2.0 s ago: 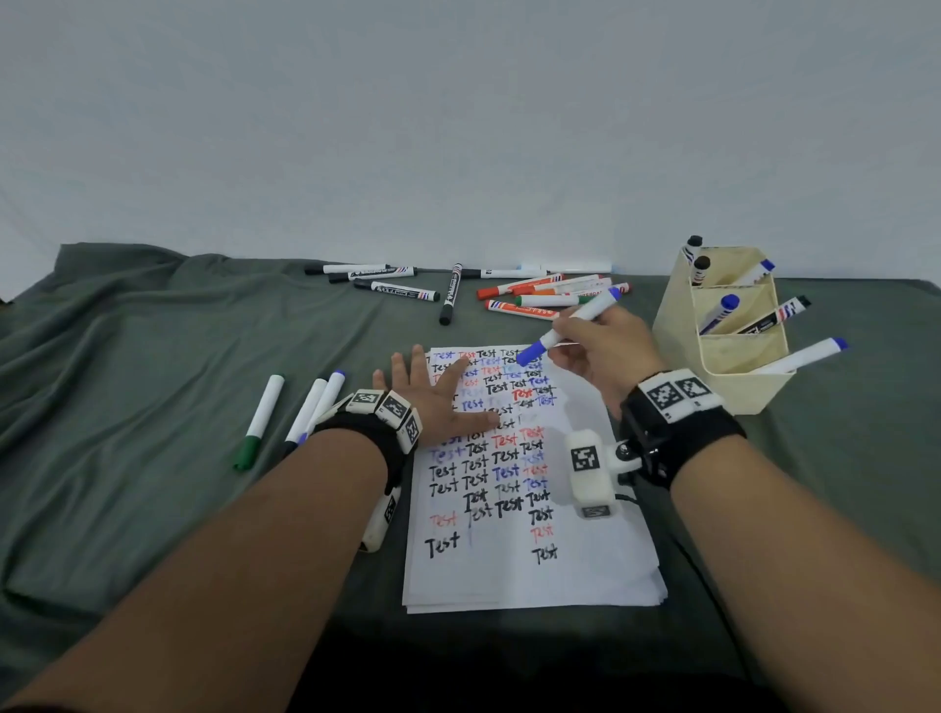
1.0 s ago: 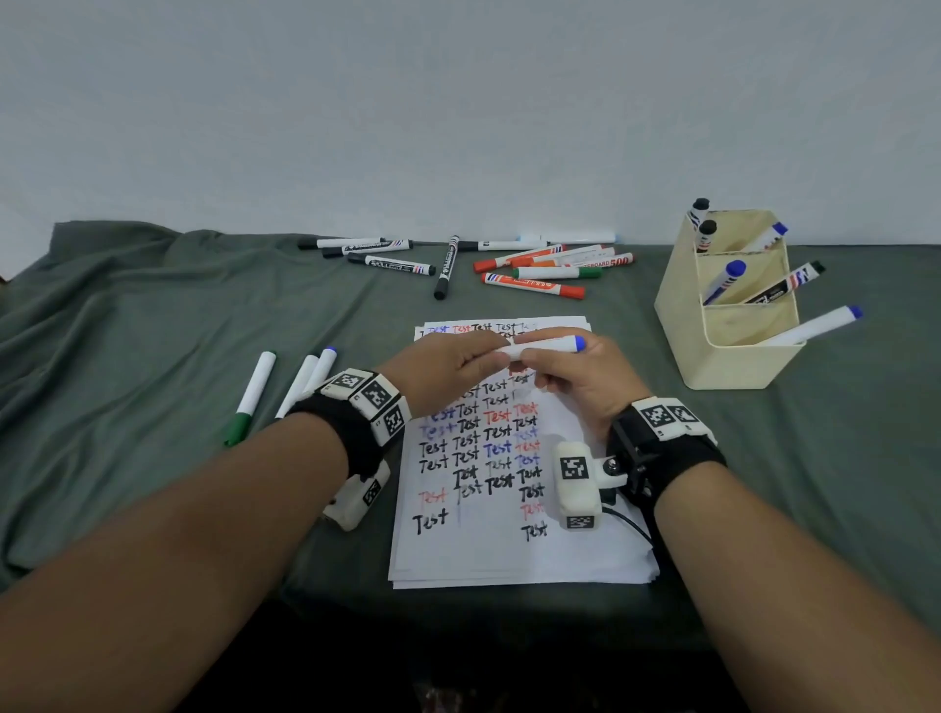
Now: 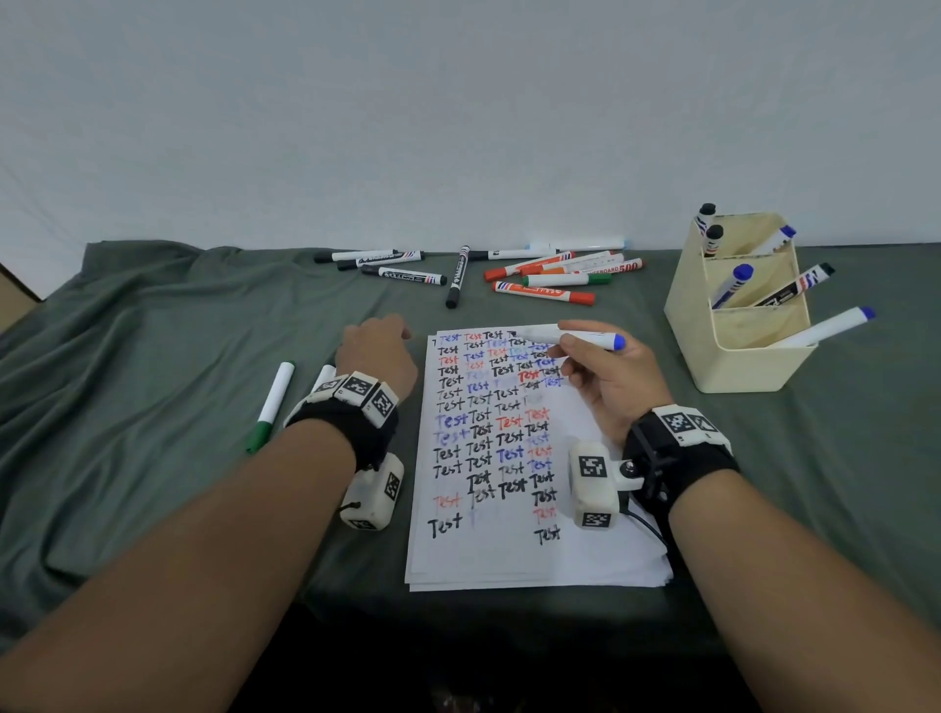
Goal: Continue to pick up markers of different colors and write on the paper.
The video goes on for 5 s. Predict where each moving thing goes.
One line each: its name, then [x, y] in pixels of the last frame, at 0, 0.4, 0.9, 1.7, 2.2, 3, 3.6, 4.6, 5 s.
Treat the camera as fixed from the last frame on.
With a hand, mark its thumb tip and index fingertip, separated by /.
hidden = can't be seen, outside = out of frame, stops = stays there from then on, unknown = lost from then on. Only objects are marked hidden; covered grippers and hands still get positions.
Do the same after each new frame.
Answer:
white marker with blue ends: [569, 337] [570, 336] [600, 334] [593, 355] [595, 355] [604, 352] [606, 350] [595, 354] [596, 354]
blue marker cap: [428, 344] [416, 348] [402, 352] stops
left hand: [394, 350]/[404, 334] [449, 355]/[434, 321] [515, 435]/[491, 351] stops
right hand: [563, 343]/[562, 329] [566, 340]/[566, 328] [592, 325]/[590, 327] [563, 360]/[573, 362] [564, 361]/[575, 361] [577, 357]/[586, 357] [577, 357]/[587, 357] [562, 359]/[574, 362] [562, 359]/[574, 362]

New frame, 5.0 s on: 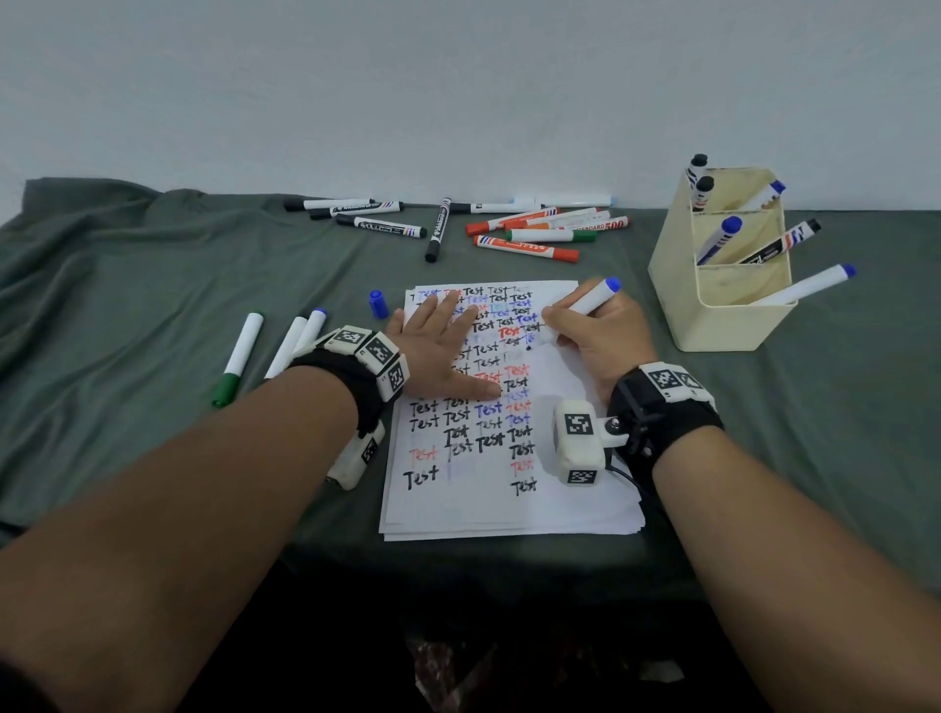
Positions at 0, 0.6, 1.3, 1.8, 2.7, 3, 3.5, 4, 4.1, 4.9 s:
white marker with blue ends: [579, 309] [584, 308] [592, 306] [600, 300] [533, 306] [533, 308] [528, 314] [520, 322] [506, 322] [261, 340]
blue marker cap: [378, 304] [378, 304] [378, 304] [378, 304] [451, 306] [465, 308] [477, 314] [473, 326] [461, 325] [321, 369]
left hand: [498, 393]/[472, 309] [498, 392]/[472, 307] [498, 392]/[472, 309] [496, 394]/[474, 309] [448, 303]/[446, 311] [455, 291]/[452, 306] [469, 299]/[464, 310] [492, 333]/[490, 326] [475, 324]/[474, 319] [268, 354]/[251, 356]
right hand: [544, 315]/[556, 317] [553, 314]/[566, 314] [564, 316]/[571, 313] [562, 300]/[571, 302] [535, 315]/[552, 297] [534, 318]/[548, 300] [528, 324]/[541, 305] [520, 330]/[530, 311] [520, 325]/[531, 295] [522, 343]/[527, 320]

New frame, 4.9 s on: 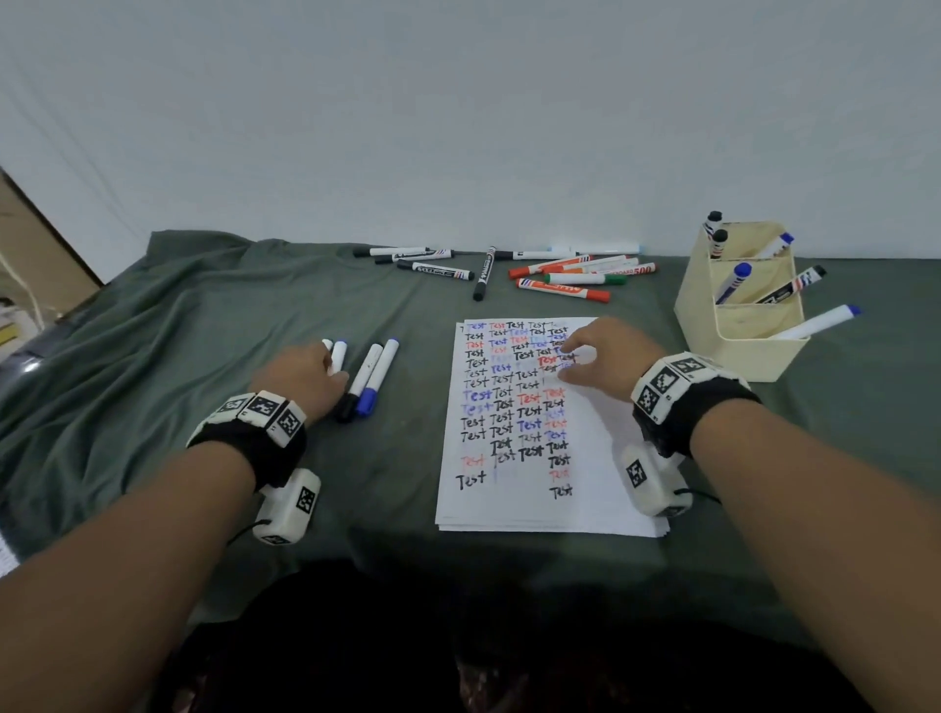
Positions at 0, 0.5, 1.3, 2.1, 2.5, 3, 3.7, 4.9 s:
white marker with blue ends: [335, 362] [334, 368] [360, 357] [365, 354] [361, 351] [358, 353] hidden hidden
blue marker cap: [385, 386] [318, 405] hidden hidden hidden hidden hidden hidden
white marker with green cap: [325, 347] [325, 347] hidden [359, 356] [354, 354] [349, 352] hidden hidden
left hand: [340, 374]/[326, 375] [334, 380]/[326, 367] [351, 368]/[344, 370] [383, 382]/[378, 350] [384, 379]/[368, 347] [402, 393]/[342, 354] [410, 391]/[375, 346] [505, 294]/[505, 292]
right hand: [558, 370]/[563, 350] [571, 368]/[579, 350] [568, 372]/[577, 355] [567, 374]/[576, 355] [568, 374]/[577, 355] [585, 369]/[595, 348] [585, 371]/[594, 345] [587, 368]/[612, 335]

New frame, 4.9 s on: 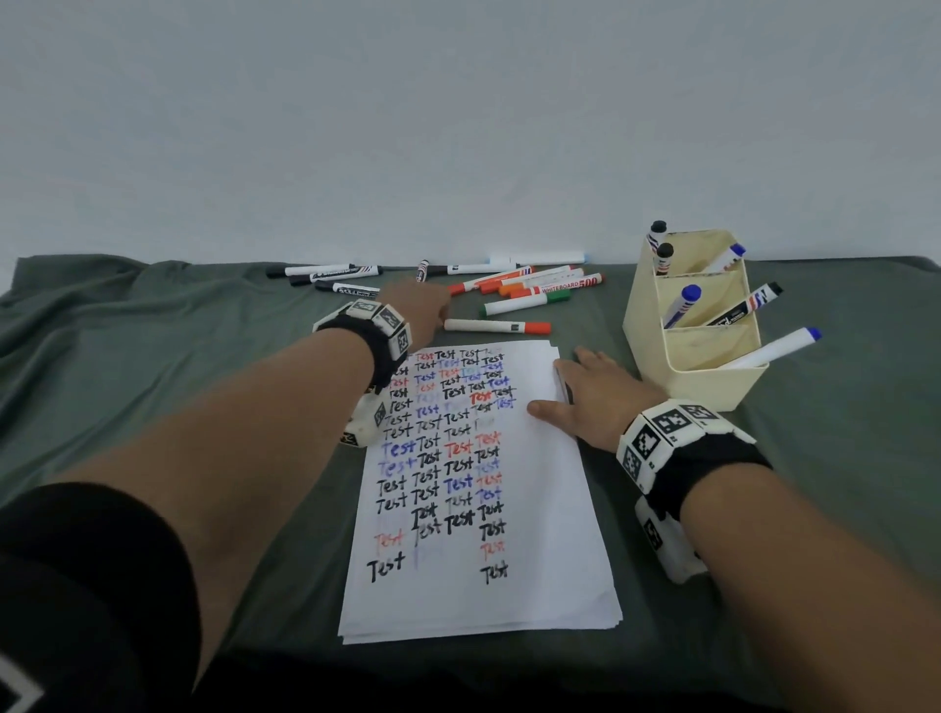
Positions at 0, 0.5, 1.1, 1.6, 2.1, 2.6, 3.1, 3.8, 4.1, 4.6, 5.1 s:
white marker with red label: [497, 326] [497, 338] [543, 360] [540, 373] [529, 353] [533, 350] [536, 330] [579, 315] [570, 359] [557, 376] [555, 378]
red marker cap: [538, 328] [539, 339] [527, 362] [457, 369] [393, 374] [335, 379] stops
left hand: [437, 317]/[438, 315] [454, 333]/[439, 335] [513, 383]/[522, 322] [513, 374]/[502, 371] [437, 354]/[407, 301] [340, 369]/[356, 350] [426, 404]/[409, 352] [456, 481]/[443, 384] stops
right hand: [529, 404]/[557, 359] [531, 398]/[557, 358] [537, 368]/[541, 366] [533, 377]/[516, 360] [542, 361]/[534, 342] [543, 364]/[539, 333] [555, 356]/[531, 335] [565, 296]/[560, 312] [544, 344]/[548, 355] [518, 382]/[536, 380] [518, 384]/[533, 384]

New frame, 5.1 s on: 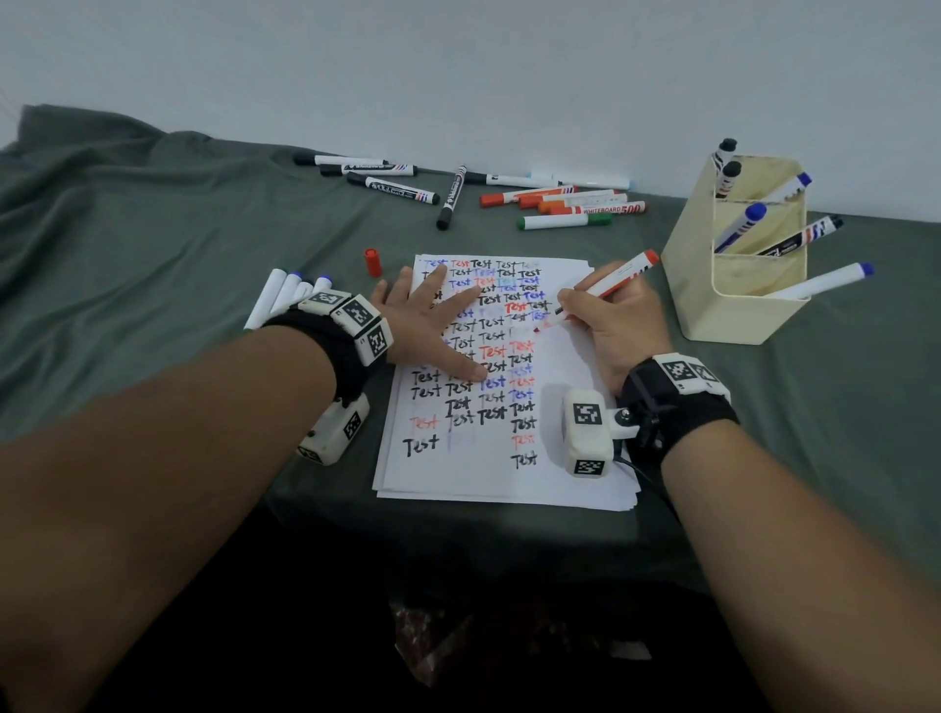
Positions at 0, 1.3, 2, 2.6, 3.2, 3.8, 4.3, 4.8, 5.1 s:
white marker with red label: [601, 287] [603, 287] [613, 286] [620, 285] [626, 282] [600, 279] [589, 277] [583, 279] [580, 281]
red marker cap: [372, 263] [372, 263] [372, 263] [372, 263] [372, 263] [425, 258] [471, 254] [524, 262] [526, 269]
left hand: [488, 377]/[476, 291] [489, 377]/[477, 289] [490, 376]/[476, 290] [490, 376]/[477, 290] [487, 378]/[476, 291] [407, 270]/[408, 235] [462, 237]/[462, 258] [514, 245]/[519, 266] [527, 266]/[510, 272]
right hand: [558, 292]/[574, 294] [556, 290]/[572, 295] [570, 291]/[583, 292] [577, 289]/[589, 289] [583, 278]/[599, 280] [587, 278]/[582, 269] [580, 279]/[585, 265] [572, 280]/[585, 271] [572, 279]/[581, 274]

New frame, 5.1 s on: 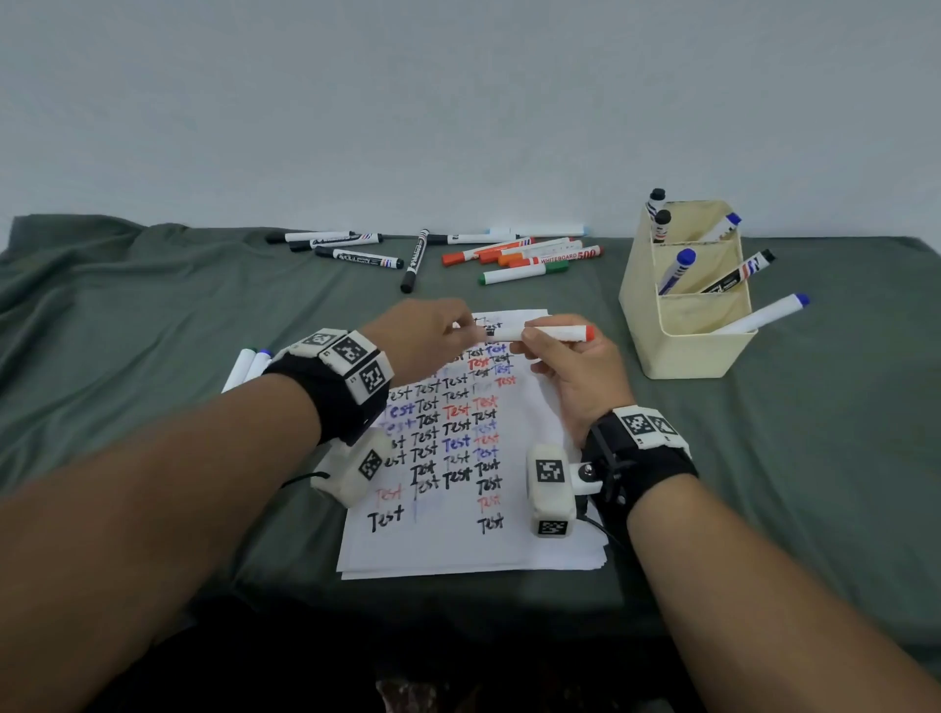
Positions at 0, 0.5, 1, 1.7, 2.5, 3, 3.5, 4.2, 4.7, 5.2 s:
white marker with red label: [535, 334] [535, 335] [709, 181] [674, 265] stops
red marker cap: [475, 332] [479, 342] [664, 236] hidden hidden hidden hidden hidden hidden hidden
white marker with green ends: [523, 272] [523, 272] [523, 272] [523, 272] [523, 272] [524, 270] [509, 313] [485, 314] [517, 284] [525, 311]
green marker cap: [557, 266] [557, 266] [557, 266] [557, 266] [557, 266] [555, 265] [492, 316] [402, 327] [340, 334] hidden
left hand: [482, 325]/[469, 331] [476, 405]/[448, 331] [479, 406]/[451, 330] [481, 406]/[451, 330] [473, 294]/[442, 281] [489, 276]/[474, 277] [493, 329]/[489, 292] [471, 325]/[467, 309] [342, 342]/[355, 330] [409, 360]/[402, 311]
right hand: [526, 333]/[535, 327] [534, 335]/[548, 318] [718, 183]/[755, 93] [530, 328]/[540, 269] [495, 378]/[542, 317] [499, 357]/[540, 314] [526, 317]/[521, 316] [511, 320]/[513, 326] [515, 318]/[501, 283] [507, 312]/[502, 283]

